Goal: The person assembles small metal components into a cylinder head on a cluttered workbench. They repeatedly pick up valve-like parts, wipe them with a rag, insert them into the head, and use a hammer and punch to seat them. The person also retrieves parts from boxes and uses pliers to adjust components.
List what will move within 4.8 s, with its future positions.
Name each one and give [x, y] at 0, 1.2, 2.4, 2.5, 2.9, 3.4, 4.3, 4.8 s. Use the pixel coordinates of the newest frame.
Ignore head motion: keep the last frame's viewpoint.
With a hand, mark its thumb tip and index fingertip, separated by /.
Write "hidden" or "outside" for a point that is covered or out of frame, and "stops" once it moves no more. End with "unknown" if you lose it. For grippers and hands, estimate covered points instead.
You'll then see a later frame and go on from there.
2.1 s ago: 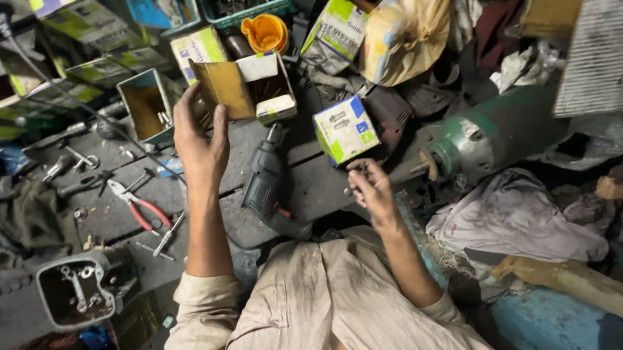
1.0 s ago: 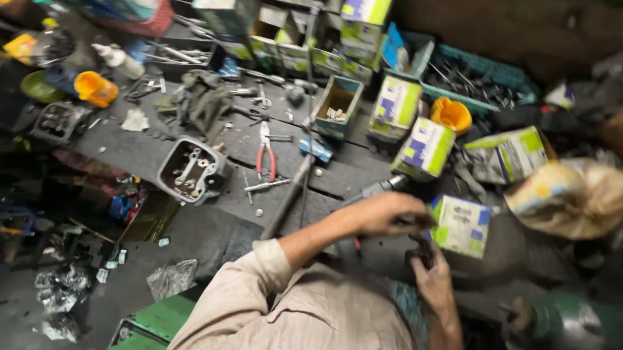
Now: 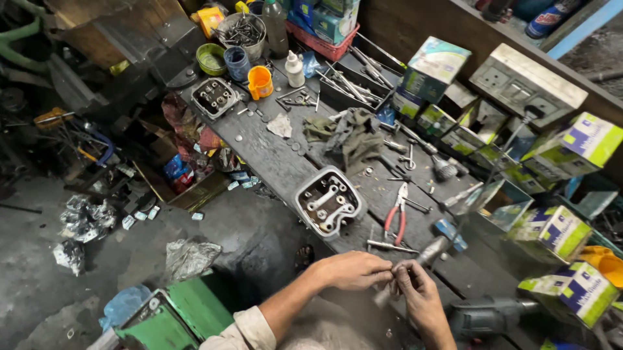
steel engine valve: [393, 276] hidden [372, 210] [369, 202] [354, 209] [374, 226] [376, 254] [371, 245]
left hand: [390, 279]/[384, 280] [348, 205]/[348, 203] outside outside outside [335, 29]/[359, 5] [336, 22]/outside [355, 7]/[357, 4]
right hand: [400, 272]/[394, 273] [357, 286]/[342, 283] [378, 210]/[374, 205] [383, 200]/[378, 197] [359, 211]/[353, 207] [378, 230]/[375, 225] [382, 262]/[382, 257] [375, 246]/[374, 241]

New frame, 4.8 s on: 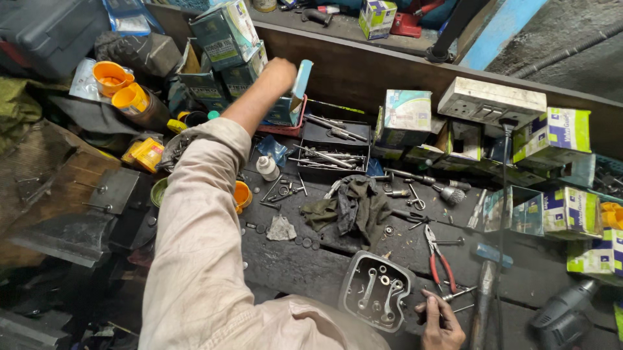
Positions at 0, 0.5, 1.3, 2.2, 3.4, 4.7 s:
steel engine valve: [426, 299] [413, 295] [413, 300] [441, 287] [401, 279] [395, 283]
light blue lidded carton: [287, 99] [284, 96] [287, 97] [318, 124] stops
small metal valve guide sleeve: hidden hidden hidden [385, 244] [381, 244] [393, 263]
left hand: [295, 83]/[294, 78] [281, 111]/[278, 102] [278, 96]/[278, 87] [379, 249]/[382, 208] [375, 243]/[376, 231] [395, 281]/[401, 288]
right hand: [432, 299]/[426, 293] [422, 295]/[417, 288] [423, 301]/[419, 294] [433, 319]/[412, 302] [413, 299]/[402, 309] [396, 321]/[389, 308]

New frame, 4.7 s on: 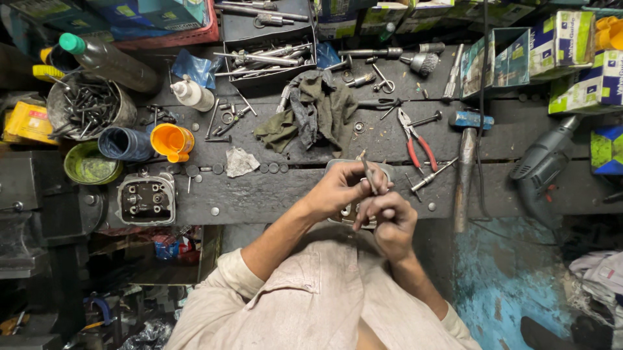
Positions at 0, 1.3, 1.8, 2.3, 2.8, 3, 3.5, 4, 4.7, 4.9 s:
steel engine valve: [373, 185] [340, 178] [311, 179] [311, 173] [343, 193] [350, 203] [354, 169] [325, 168] [327, 174] [329, 176]
small metal valve guide sleeve: [366, 166] hidden hidden hidden hidden hidden hidden [296, 152] [305, 161] [311, 165]
grey rag: [306, 115] [290, 116] [289, 170] [314, 183] [292, 157] [249, 137] [275, 139] stops
left hand: [371, 186]/[379, 189] [281, 123]/[267, 123] [283, 176]/[274, 155] [311, 169]/[302, 176] [269, 135]/[284, 135] [232, 119]/[241, 115] [255, 154]/[246, 151] [293, 153]/[301, 149] [311, 163]/[315, 164] [315, 168]/[319, 166]
right hand: [380, 220]/[371, 212] [346, 196]/[340, 202] [317, 186]/[312, 192] [331, 192]/[323, 193] [350, 207]/[357, 204] [374, 217]/[377, 217] [378, 183]/[372, 190] [344, 179]/[344, 189] [354, 194]/[344, 194] [356, 197]/[344, 196]

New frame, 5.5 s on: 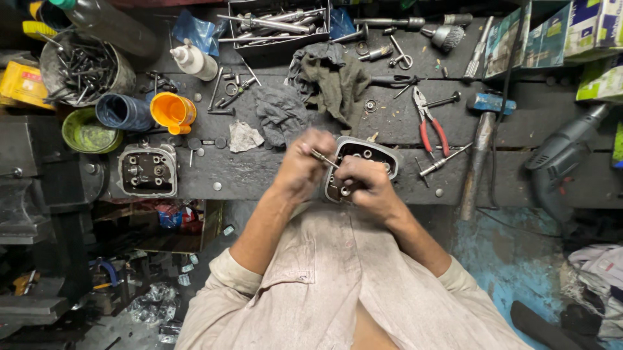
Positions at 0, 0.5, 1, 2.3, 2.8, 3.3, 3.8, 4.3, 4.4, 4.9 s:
steel engine valve: [331, 163] [334, 150] [327, 155] [307, 165] [322, 158] [378, 132] [356, 114] [317, 137] [317, 140] [351, 147]
small metal valve guide sleeve: [317, 154] [324, 140] [315, 140] [284, 155] [302, 144] [311, 134] [326, 119] [296, 120] [297, 118] [305, 135]
left hand: [329, 159]/[312, 151] [318, 140]/[327, 132] [327, 145]/[321, 146] [292, 163]/[285, 165] [304, 149]/[313, 144] [353, 153]/[378, 124] [297, 133]/[310, 125] [262, 105]/[280, 104] [275, 110]/[290, 101] [310, 141]/[305, 146]
right hand: [348, 189]/[342, 180] [350, 177]/[341, 169] [345, 179]/[336, 168] [330, 188]/[316, 182] [345, 181]/[332, 178] [383, 155]/[385, 135] [360, 118]/[361, 101] [346, 168]/[343, 155] [351, 179]/[344, 168] [372, 169]/[370, 169]

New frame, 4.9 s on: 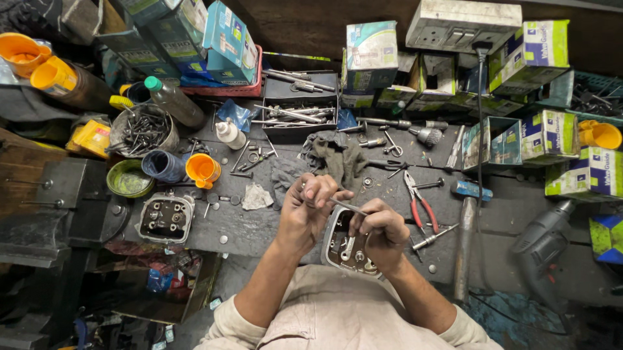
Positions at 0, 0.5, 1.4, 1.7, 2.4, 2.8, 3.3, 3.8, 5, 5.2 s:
steel engine valve: [349, 206] [348, 216] [315, 204] [320, 205] [320, 201] [323, 202] [335, 205] [353, 215] [339, 202] [348, 189]
small metal valve guide sleeve: [311, 191] [309, 195] [296, 191] [301, 194] [268, 179] [299, 189] [306, 195] hidden hidden hidden
left hand: [315, 195]/[310, 201] [309, 201]/[307, 202] [290, 188]/[294, 184] [315, 198]/[308, 198] [267, 177]/[275, 178] [303, 192]/[306, 187] [308, 198]/[318, 187] [340, 214]/[347, 201] [325, 187]/[326, 189] [337, 185]/[351, 181]
right hand: [365, 226]/[364, 228] [353, 231]/[361, 239] [338, 231]/[327, 227] [340, 225]/[329, 225] [346, 236]/[338, 231] [357, 240]/[344, 231] [370, 233]/[362, 231] [360, 221]/[358, 225] [352, 226]/[342, 216] [359, 213]/[352, 209]

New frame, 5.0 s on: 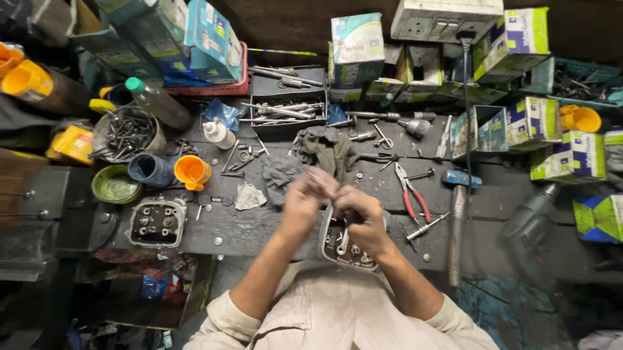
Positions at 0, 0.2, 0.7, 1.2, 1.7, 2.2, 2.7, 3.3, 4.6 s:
steel engine valve: [333, 197] [341, 184] [345, 176] [349, 171] [326, 171] [324, 174] [316, 183] [300, 185] [326, 198]
grey rag: [280, 176] [280, 176] [280, 176] [280, 176] [292, 171] [293, 171] [281, 181] [293, 194] [304, 173]
left hand: [318, 182]/[319, 185] [331, 180]/[344, 175] [374, 198]/[371, 184] [273, 179]/[262, 189] [294, 177]/[293, 176] [303, 182]/[288, 187] [280, 179]/[282, 172] [295, 188]/[304, 184] [315, 191]/[315, 187]
right hand: [347, 221]/[336, 211] [353, 207]/[346, 203] [348, 164]/[351, 158] [353, 188]/[351, 179] [331, 196]/[329, 192] [329, 198]/[329, 196] [335, 205]/[325, 201] [321, 205]/[308, 202] [337, 216]/[331, 215]

